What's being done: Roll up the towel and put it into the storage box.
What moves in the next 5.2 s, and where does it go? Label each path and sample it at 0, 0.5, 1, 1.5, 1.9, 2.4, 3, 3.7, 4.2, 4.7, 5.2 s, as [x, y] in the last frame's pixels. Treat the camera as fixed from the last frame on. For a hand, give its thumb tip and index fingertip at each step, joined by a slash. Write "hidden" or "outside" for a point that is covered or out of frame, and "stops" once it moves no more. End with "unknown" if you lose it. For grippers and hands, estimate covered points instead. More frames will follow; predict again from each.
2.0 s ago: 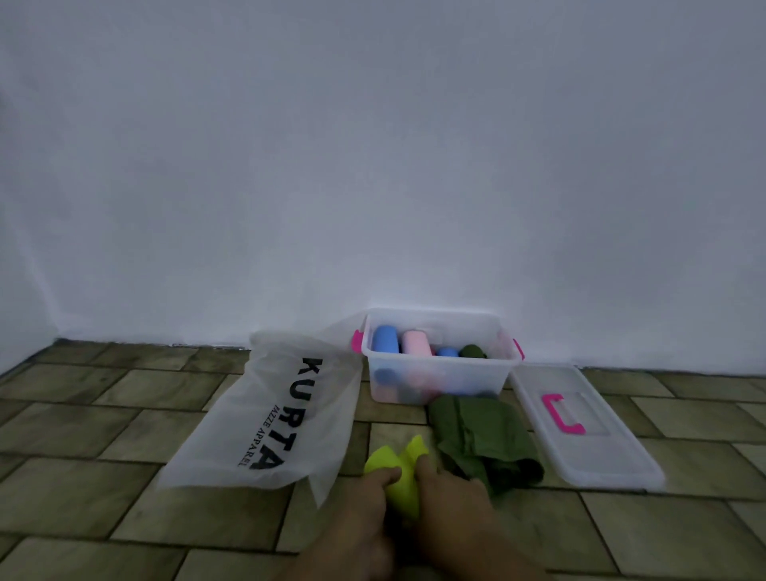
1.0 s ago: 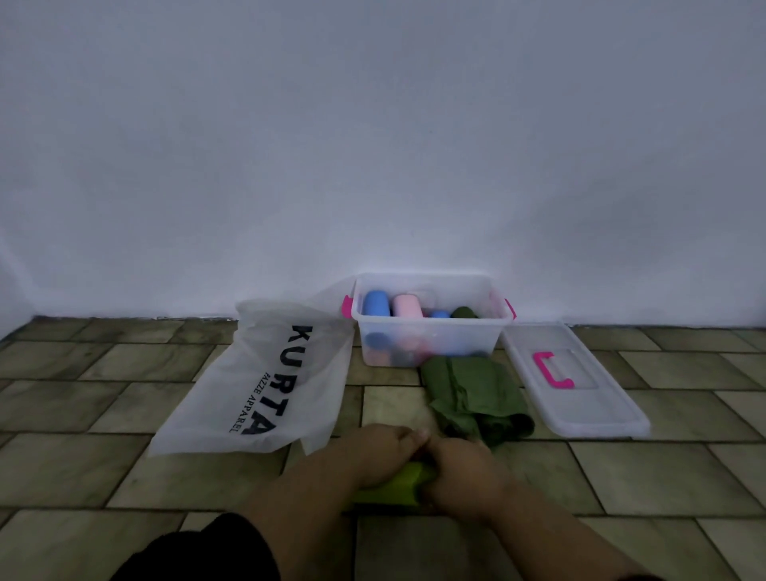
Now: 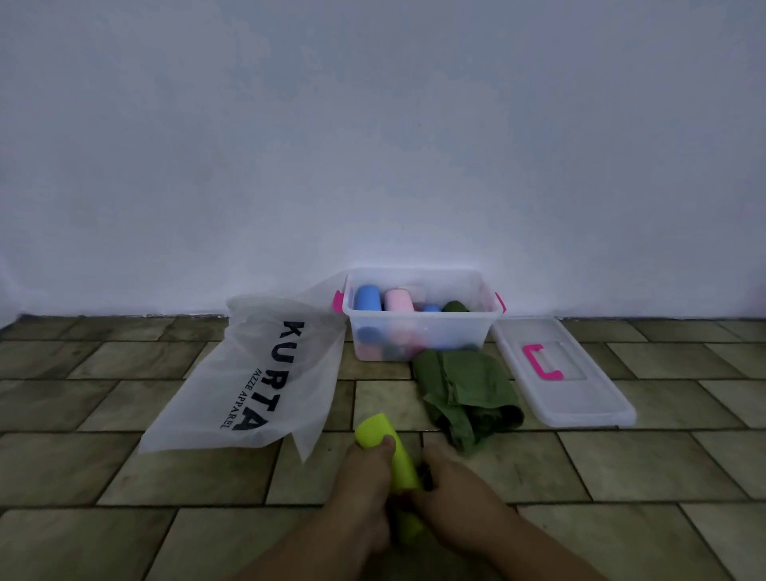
lime green towel: [394, 464] [417, 327] [415, 301] stops
dark green towel: [479, 392] [479, 392] [479, 392] [479, 392] [479, 392] [460, 397] [496, 358] [402, 525] [386, 521] [402, 497] [394, 476]
left hand: [388, 436]/[374, 440] [414, 316]/[404, 288] [390, 309]/[346, 283] [390, 310]/[346, 282] [402, 314]/[366, 278] [416, 511]/[403, 437] [419, 444]/[407, 426] [422, 434]/[424, 452] [416, 435]/[411, 466] [395, 461]/[387, 447] [384, 400]/[378, 398]
right hand: [395, 492]/[417, 479] [417, 351]/[436, 323] [412, 309]/[425, 305] [413, 319]/[425, 318] [478, 310]/[477, 305] [449, 402]/[459, 405] [488, 375]/[500, 371] [408, 567]/[395, 475] [368, 558]/[386, 476] [365, 569]/[388, 500] [396, 538]/[387, 483]

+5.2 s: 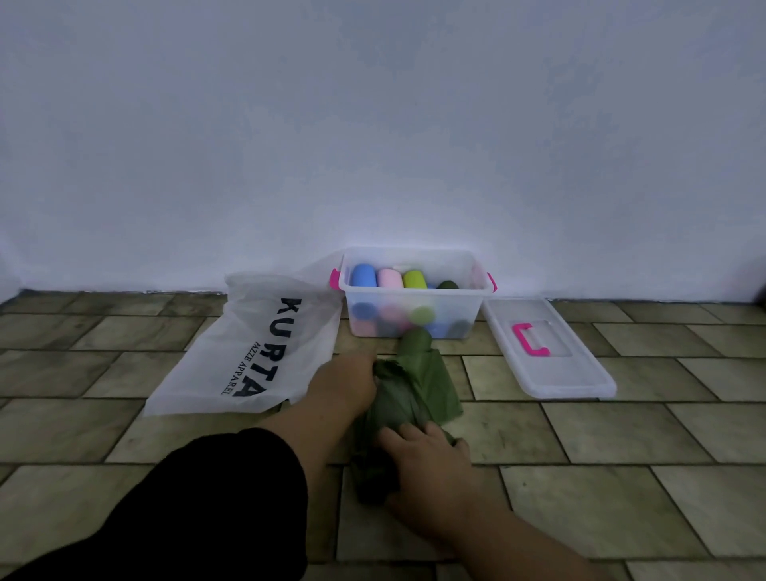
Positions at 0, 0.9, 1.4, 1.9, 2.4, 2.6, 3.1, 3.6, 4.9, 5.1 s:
dark green towel: [385, 437] [379, 448] [388, 460] [412, 449] [404, 458] [406, 455] [405, 447] [406, 448] [419, 344] [449, 265]
left hand: [378, 370]/[372, 369] [406, 375]/[401, 414] [414, 388]/[403, 423] [423, 453]/[419, 420] [396, 461]/[390, 447] [414, 494]/[405, 449] [401, 471]/[388, 440] [397, 459]/[384, 439] [438, 359]/[417, 296] [403, 289]/[373, 257]
right hand: [386, 491]/[379, 443] [355, 489]/[375, 445] [375, 516]/[393, 467] [422, 486]/[410, 461] [424, 451]/[415, 447] [419, 443]/[415, 430] [418, 455]/[411, 418] [419, 457]/[405, 416] [410, 375]/[420, 326] [437, 279]/[457, 249]

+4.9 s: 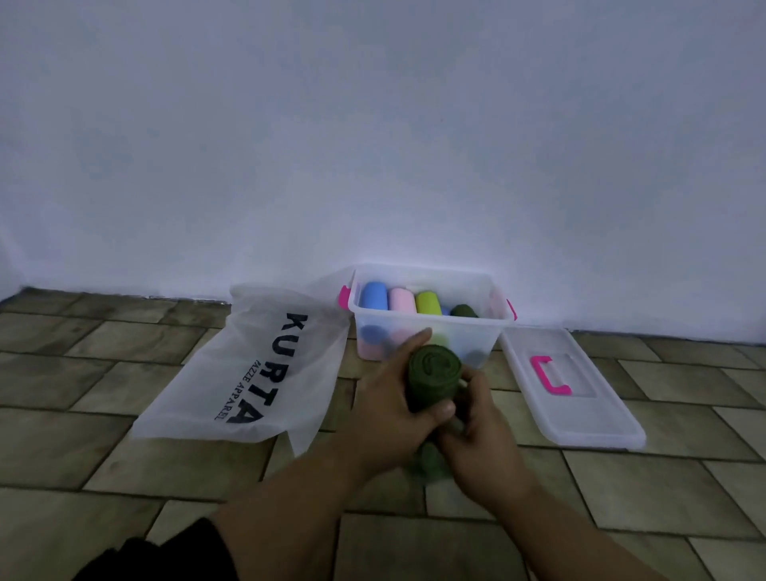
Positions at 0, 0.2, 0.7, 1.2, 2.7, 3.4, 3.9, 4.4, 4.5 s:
dark green towel: [433, 383] [470, 294] [447, 310] [449, 303] stops
dark green towel: [430, 462] [430, 462] [430, 462] [430, 462] [456, 433] [414, 421] [407, 435] [408, 446] [409, 449]
left hand: [456, 405]/[436, 331] [417, 316]/[387, 278] [404, 335]/[369, 285] [400, 342]/[376, 294] [435, 448]/[438, 442] [422, 488]/[440, 447] [423, 408]/[412, 412] [404, 415]/[402, 401] [405, 416]/[406, 402]
right hand: [422, 419]/[437, 365] [456, 308]/[479, 276] [448, 312]/[459, 312] [424, 303]/[435, 310] [430, 481]/[419, 445] [423, 349]/[417, 319] [408, 493]/[396, 439] [426, 482]/[409, 447] [422, 485]/[404, 445]

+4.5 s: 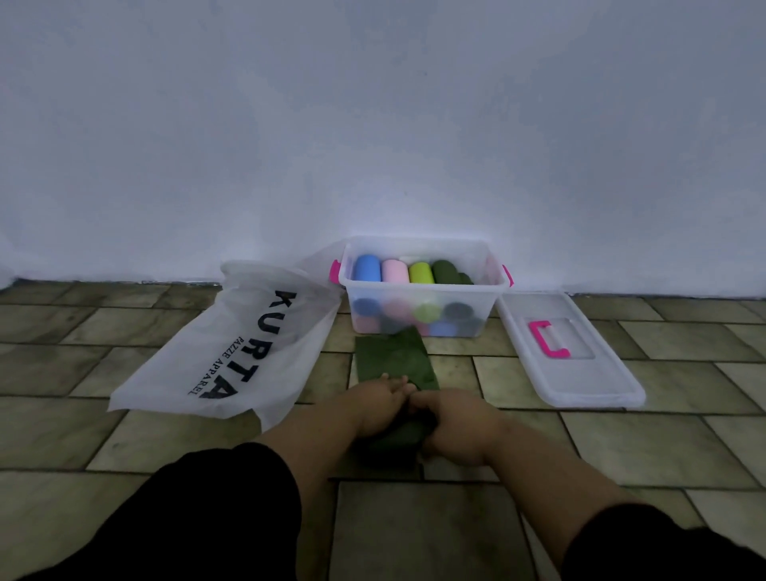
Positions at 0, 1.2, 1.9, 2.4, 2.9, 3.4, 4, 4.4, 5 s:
dark green towel: [401, 417] [411, 409] [420, 408] [407, 403] [408, 425] [449, 315] [460, 266] stops
left hand: [401, 386]/[402, 372] [407, 432]/[400, 403] [417, 424]/[414, 394] [408, 406]/[380, 385] [419, 405]/[405, 383] [445, 272]/[424, 259] [435, 304]/[407, 261] stops
right hand: [418, 451]/[400, 414] [417, 434]/[414, 393] [419, 425]/[423, 410] [414, 416]/[426, 408] [413, 437]/[416, 400] [438, 318]/[443, 282] [463, 263]/[462, 262] [468, 278]/[467, 277] [442, 279]/[444, 278]

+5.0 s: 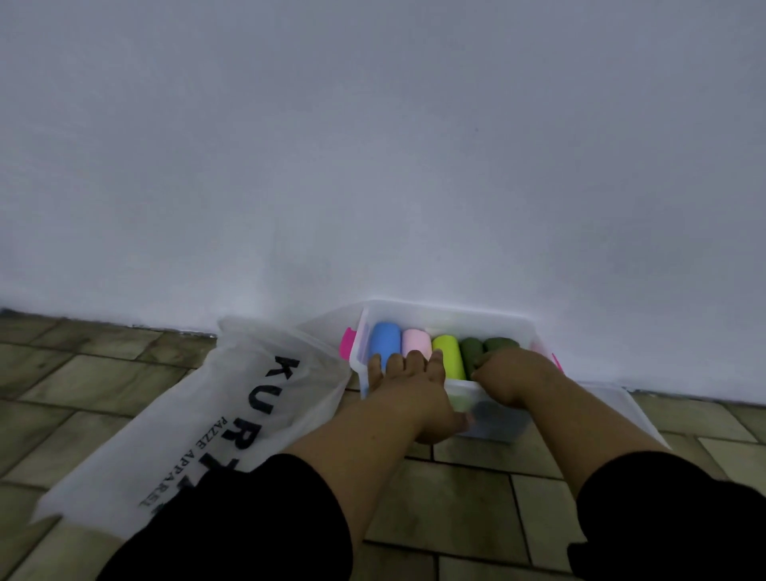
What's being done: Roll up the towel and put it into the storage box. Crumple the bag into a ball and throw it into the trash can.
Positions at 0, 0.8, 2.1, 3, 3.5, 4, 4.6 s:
white plastic KURTA bag: [215, 425] [202, 455] outside outside outside hidden hidden
left hand: [470, 414]/[436, 343] [312, 540]/[271, 476] [439, 558]/[349, 490] outside outside outside outside
right hand: [476, 367]/[479, 362] [371, 476]/[372, 419] outside outside outside unknown

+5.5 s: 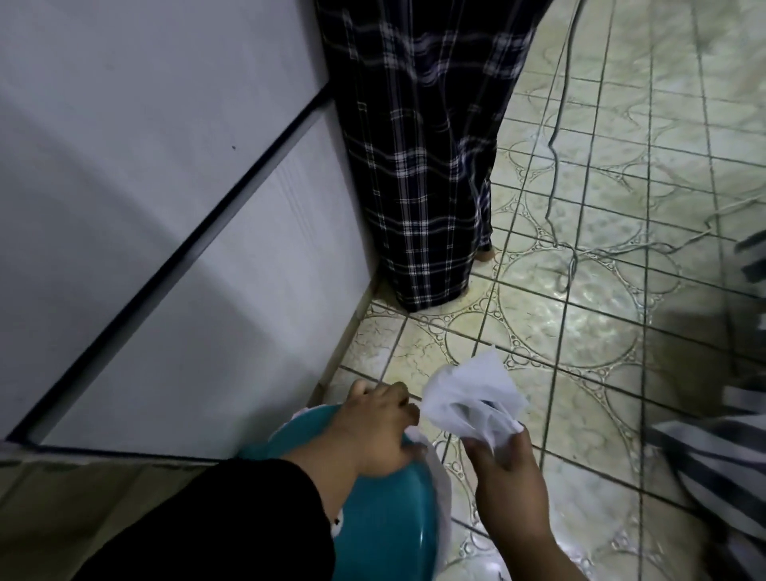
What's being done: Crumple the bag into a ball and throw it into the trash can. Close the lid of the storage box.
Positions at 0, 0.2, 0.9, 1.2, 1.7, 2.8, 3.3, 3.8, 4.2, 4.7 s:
teal trash can lid: [359, 509] [310, 506] [330, 515] [326, 512] hidden hidden hidden hidden hidden hidden
left hand: [426, 445]/[413, 419] [388, 396]/[375, 403] [386, 418]/[380, 398] [331, 435]/[334, 392] unknown
right hand: [467, 435]/[486, 419] [460, 440]/[474, 415] [432, 472]/[422, 444] [388, 380]/[367, 356] unknown

